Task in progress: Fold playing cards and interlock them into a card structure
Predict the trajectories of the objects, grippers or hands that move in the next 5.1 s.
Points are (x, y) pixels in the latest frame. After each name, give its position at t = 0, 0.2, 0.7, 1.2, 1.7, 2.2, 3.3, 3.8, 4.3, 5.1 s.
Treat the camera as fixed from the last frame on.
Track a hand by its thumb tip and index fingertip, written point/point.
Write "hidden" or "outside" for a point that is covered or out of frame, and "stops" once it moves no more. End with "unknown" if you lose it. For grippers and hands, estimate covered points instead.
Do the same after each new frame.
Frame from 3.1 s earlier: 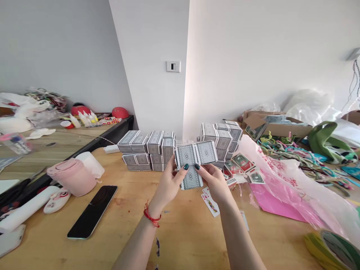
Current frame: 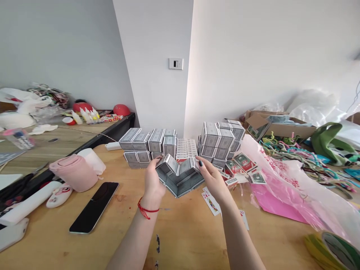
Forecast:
L-shaped box of folded playing cards: (180, 178) (182, 178) (184, 189) (185, 173) (184, 175) (188, 163) (187, 183) (187, 183) (190, 174) (187, 176)
left hand: (161, 158)/(165, 158) (163, 156)/(171, 154) (167, 163)/(178, 162) unknown
right hand: (200, 164)/(195, 157) (203, 164)/(196, 155) (201, 166)/(190, 168) (209, 161)/(199, 160) (205, 163)/(198, 163) (207, 163)/(203, 161) (208, 162)/(201, 163) (207, 162)/(203, 165) (213, 161)/(208, 159) (198, 171)/(200, 160)

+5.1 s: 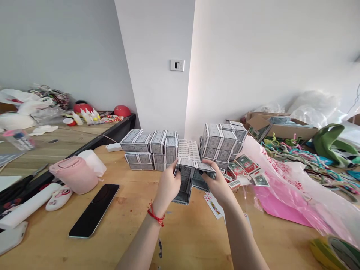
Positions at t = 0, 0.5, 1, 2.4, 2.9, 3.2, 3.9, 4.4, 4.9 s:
L-shaped box of folded playing cards: (190, 178) (190, 181) (195, 166) (197, 172) (194, 172) (195, 171) (186, 208) (187, 216) (188, 218)
red diamond playing cards: (245, 224) (245, 224) (245, 224) (245, 224) (245, 224) (245, 224) (245, 224) (217, 202) (217, 199)
left hand: (179, 171)/(183, 159) (180, 173)/(186, 162) (178, 175)/(180, 159) (186, 188)/(185, 164) (175, 166)/(185, 164) (176, 168)/(185, 166) (173, 189)/(177, 187) (172, 188)/(177, 192) (174, 188)/(178, 193)
right hand: (201, 173)/(203, 162) (202, 171)/(202, 165) (210, 165)/(210, 160) (211, 165)/(212, 163) (206, 165)/(204, 156) (208, 165)/(206, 155) (205, 195)/(201, 203) (222, 198)/(221, 197) (216, 206)/(220, 201)

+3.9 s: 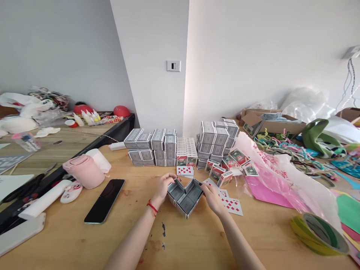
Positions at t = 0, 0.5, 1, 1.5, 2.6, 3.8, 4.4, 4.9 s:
L-shaped box of folded playing cards: (185, 197) (186, 204) (187, 206) (188, 219) stops
red diamond playing cards: (232, 205) (211, 191) (212, 189) (195, 182) (189, 173) stops
left hand: (173, 181)/(177, 179) (172, 180)/(177, 183) (173, 180)/(177, 184) (184, 181)/(184, 183) (186, 175)/(186, 177) (184, 176)/(182, 182) (184, 176)/(183, 182) (183, 179)/(185, 179)
right hand: (201, 185)/(198, 192) (217, 188)/(216, 187) (212, 195)/(215, 191) (199, 186)/(200, 186) (192, 177)/(193, 176) stops

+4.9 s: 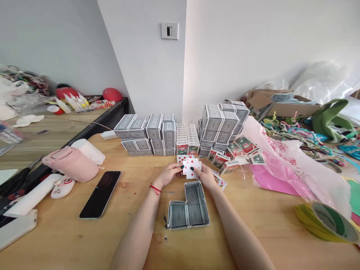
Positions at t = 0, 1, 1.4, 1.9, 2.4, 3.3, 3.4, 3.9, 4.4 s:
left hand: (184, 169)/(185, 169) (190, 169)/(188, 172) (190, 169)/(188, 172) (186, 166)/(186, 169) (188, 166)/(189, 169) (192, 170)/(192, 169) (190, 169)/(191, 167) stops

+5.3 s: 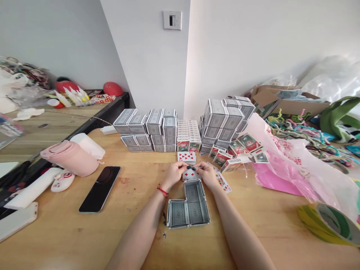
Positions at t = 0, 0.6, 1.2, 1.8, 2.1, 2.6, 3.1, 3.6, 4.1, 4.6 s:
red diamond playing cards: (190, 173) (192, 170) (190, 172) (191, 166) (191, 168) (189, 166) (189, 166) stops
left hand: (189, 167)/(190, 170) (188, 166)/(187, 164) (187, 162)/(187, 165) (188, 165)/(186, 167) (187, 165)/(185, 168) (184, 164)/(185, 166) (183, 164)/(184, 166) (183, 165)/(185, 162) (183, 163)/(184, 159) (183, 162)/(185, 158)

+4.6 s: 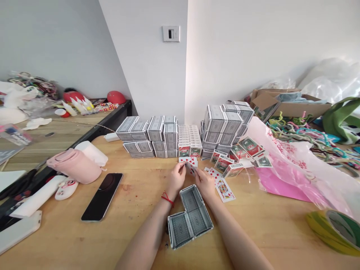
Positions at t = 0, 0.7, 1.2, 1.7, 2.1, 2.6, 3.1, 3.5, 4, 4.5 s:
left hand: (185, 168)/(187, 164) (184, 167)/(185, 163) (187, 169)/(188, 166) (187, 169)/(189, 167) (188, 171)/(190, 171) (188, 172)/(190, 168) (191, 169)/(193, 169) (191, 168)/(189, 172) (190, 167)/(189, 177) (189, 169)/(191, 164)
right hand: (196, 173)/(192, 171) (194, 175)/(189, 169) (199, 170)/(196, 170) (197, 171)/(195, 171) (196, 172)/(194, 173) (198, 169)/(197, 176) (200, 169)/(199, 173) (197, 170)/(198, 176) (198, 170)/(194, 167) (199, 171)/(197, 167)

